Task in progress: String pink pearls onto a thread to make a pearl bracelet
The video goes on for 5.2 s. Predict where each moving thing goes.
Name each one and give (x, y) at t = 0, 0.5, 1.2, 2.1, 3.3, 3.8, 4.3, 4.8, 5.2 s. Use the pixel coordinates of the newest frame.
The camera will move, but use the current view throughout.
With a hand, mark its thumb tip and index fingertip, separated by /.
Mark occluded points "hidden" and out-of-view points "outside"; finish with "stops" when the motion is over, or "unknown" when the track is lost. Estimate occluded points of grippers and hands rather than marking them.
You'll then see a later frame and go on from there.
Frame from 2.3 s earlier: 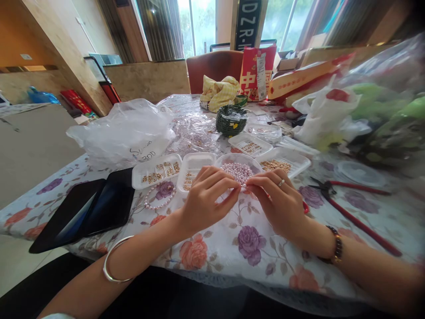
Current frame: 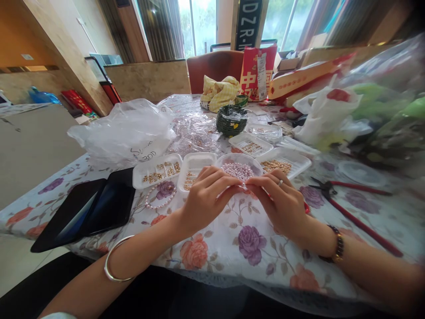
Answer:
left hand: (241, 189)/(243, 186) (244, 192)/(241, 189) (244, 191)/(241, 188) (241, 188)/(245, 188) (244, 185)/(245, 195) (247, 190)/(250, 192) (246, 190)/(247, 191) (246, 191)/(247, 194) (246, 192)/(247, 194)

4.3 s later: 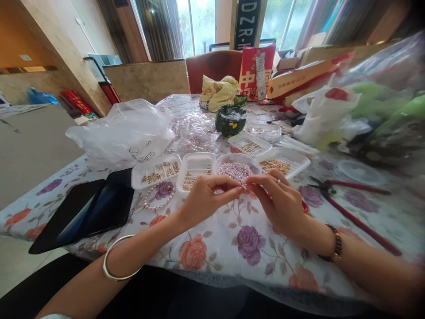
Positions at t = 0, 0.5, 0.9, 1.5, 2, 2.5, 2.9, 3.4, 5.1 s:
pink pearl strand: (244, 187) (245, 189) (243, 189) (247, 190) (245, 188) (245, 190) (243, 190) (245, 188) (273, 171)
left hand: (244, 190)/(245, 191) (245, 191)/(245, 194) (245, 192)/(246, 194) (247, 192)/(248, 195) (244, 184)/(247, 197) (247, 189)/(248, 197) (244, 184)/(247, 194) (248, 188)/(250, 188) (247, 207)/(252, 198)

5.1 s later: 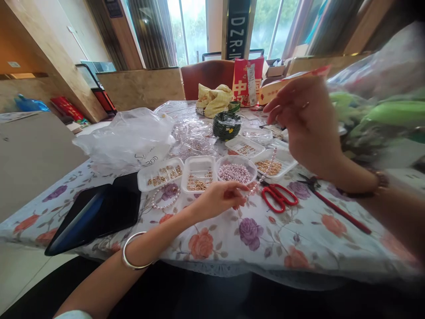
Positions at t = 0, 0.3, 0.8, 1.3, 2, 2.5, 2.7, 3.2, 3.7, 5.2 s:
pink pearl strand: (267, 169) (263, 159) (249, 159) (234, 156) (250, 165) (252, 167) (249, 167) (241, 188) (244, 190) (245, 185)
left hand: (247, 201)/(250, 193) (246, 204)/(248, 195) (251, 204)/(252, 197) (244, 187)/(234, 185) (242, 184)/(242, 174) (243, 187)/(247, 179) (241, 187)/(247, 174) (241, 187)/(246, 173) (243, 201)/(247, 174) (244, 187)/(244, 189)

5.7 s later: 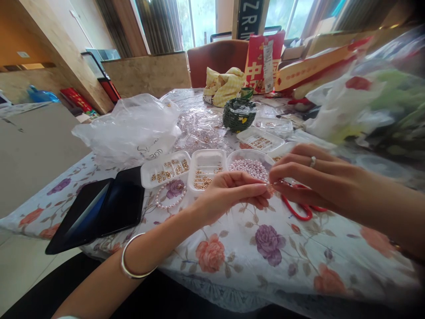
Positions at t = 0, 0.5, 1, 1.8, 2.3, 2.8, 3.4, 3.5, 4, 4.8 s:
pink pearl strand: (270, 188) (267, 187) (267, 185) (265, 184) (264, 186) (265, 188) (266, 189) (265, 189) (262, 192) (261, 188)
left hand: (268, 187)/(267, 190) (266, 182)/(265, 185) (266, 182)/(267, 186) (262, 183)/(269, 190) (261, 183)/(269, 191) (262, 185)/(271, 190) (265, 184)/(273, 197) (265, 185)/(274, 198) (265, 186)/(269, 204) (260, 177)/(276, 189)
right hand: (280, 189)/(271, 188) (277, 187)/(268, 187) (283, 188)/(266, 186) (290, 180)/(273, 185) (289, 180)/(270, 182) (286, 180)/(275, 185) (283, 182)/(277, 189) (281, 182)/(277, 189) (281, 185)/(274, 193) (282, 180)/(271, 190)

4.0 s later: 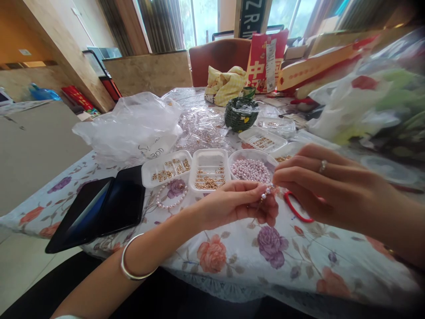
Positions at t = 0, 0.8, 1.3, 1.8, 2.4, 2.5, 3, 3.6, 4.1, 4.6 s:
pink pearl strand: (266, 193) (264, 189) (267, 185) (299, 151) (283, 163) (278, 175) (220, 229) (240, 203) (258, 150) (249, 145)
left hand: (269, 187)/(273, 205) (263, 177)/(280, 191) (268, 184)/(275, 195) (266, 186)/(272, 193) (280, 213)/(284, 174) (277, 213)/(286, 170) (241, 162)/(250, 172) (250, 149)/(256, 155) (261, 95)/(272, 95) (251, 74)/(257, 70)
right hand: (286, 186)/(278, 194) (286, 181)/(274, 191) (281, 180)/(269, 185) (326, 84)/(268, 101) unknown

